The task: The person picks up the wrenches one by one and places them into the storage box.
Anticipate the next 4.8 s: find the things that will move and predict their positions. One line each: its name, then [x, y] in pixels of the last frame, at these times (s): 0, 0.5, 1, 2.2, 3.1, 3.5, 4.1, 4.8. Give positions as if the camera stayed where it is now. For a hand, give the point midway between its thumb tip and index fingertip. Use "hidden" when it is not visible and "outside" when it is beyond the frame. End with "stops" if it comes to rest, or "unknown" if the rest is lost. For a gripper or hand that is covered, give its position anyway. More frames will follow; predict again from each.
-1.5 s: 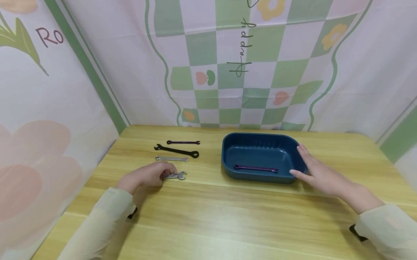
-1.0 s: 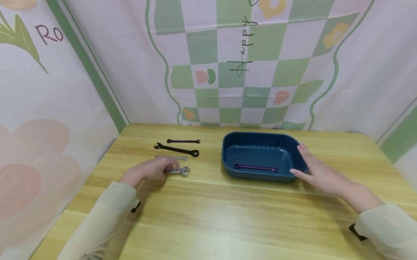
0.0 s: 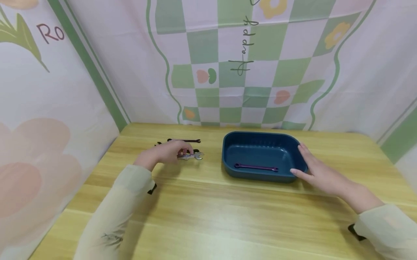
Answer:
large silver open-end wrench: [181, 157] [189, 151] [195, 148] [218, 146] [243, 147] [252, 147] [261, 150] [261, 153]
left hand: [192, 157] [201, 153] [206, 150] [227, 148] [250, 149] [259, 149] [268, 153] [269, 154]

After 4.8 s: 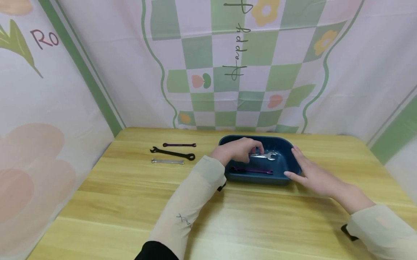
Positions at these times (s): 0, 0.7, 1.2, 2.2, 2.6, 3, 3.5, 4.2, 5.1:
large silver open-end wrench: [255, 155] [254, 159] [253, 161] [252, 164] stops
left hand: [263, 157] [264, 160] [265, 162] [265, 165] [265, 166] [264, 165] [264, 164] [265, 163] [266, 153]

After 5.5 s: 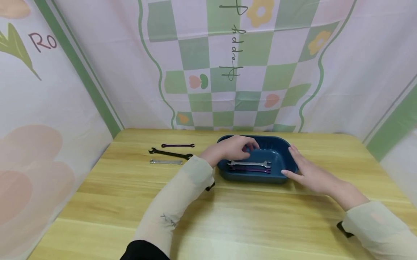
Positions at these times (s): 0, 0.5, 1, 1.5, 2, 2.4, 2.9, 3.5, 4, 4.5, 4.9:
left hand: [263, 152] [255, 149] [244, 145] [230, 146] [216, 150] [203, 155] [192, 157] [180, 160] [177, 161] stops

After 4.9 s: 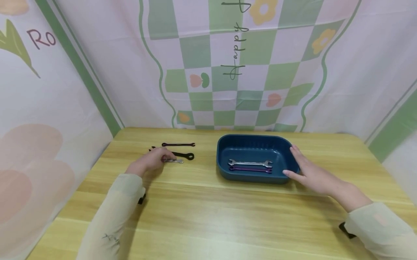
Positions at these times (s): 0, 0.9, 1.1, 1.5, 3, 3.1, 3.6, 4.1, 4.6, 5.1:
small silver combination wrench: [167, 160] [170, 159] [170, 160] [170, 160] [174, 158] [175, 156] [179, 154] [185, 151] [196, 147] [209, 145]
left hand: [177, 161] [178, 161] [178, 161] [178, 161] [180, 159] [180, 158] [185, 154] [191, 152] [203, 150] [214, 147]

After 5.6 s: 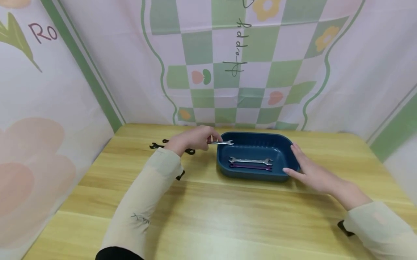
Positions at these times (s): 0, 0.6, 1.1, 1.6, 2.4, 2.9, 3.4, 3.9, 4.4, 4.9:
small silver combination wrench: [218, 143] [229, 144] [237, 146] [247, 150] [255, 153] [257, 152] [255, 153] [252, 155] stops
left hand: [222, 144] [233, 145] [242, 147] [252, 150] [260, 154] [262, 152] [262, 154] [261, 157] stops

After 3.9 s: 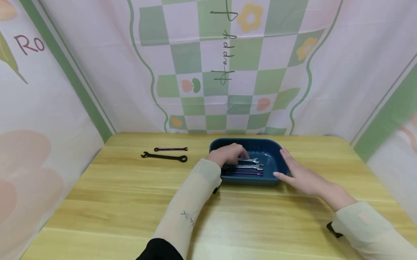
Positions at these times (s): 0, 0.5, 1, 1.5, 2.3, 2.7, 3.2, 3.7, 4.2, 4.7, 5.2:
left hand: [252, 161] [250, 161] [249, 161] [250, 162] [250, 164] [249, 162] [248, 161] [252, 154] [250, 153] [246, 149] [238, 147]

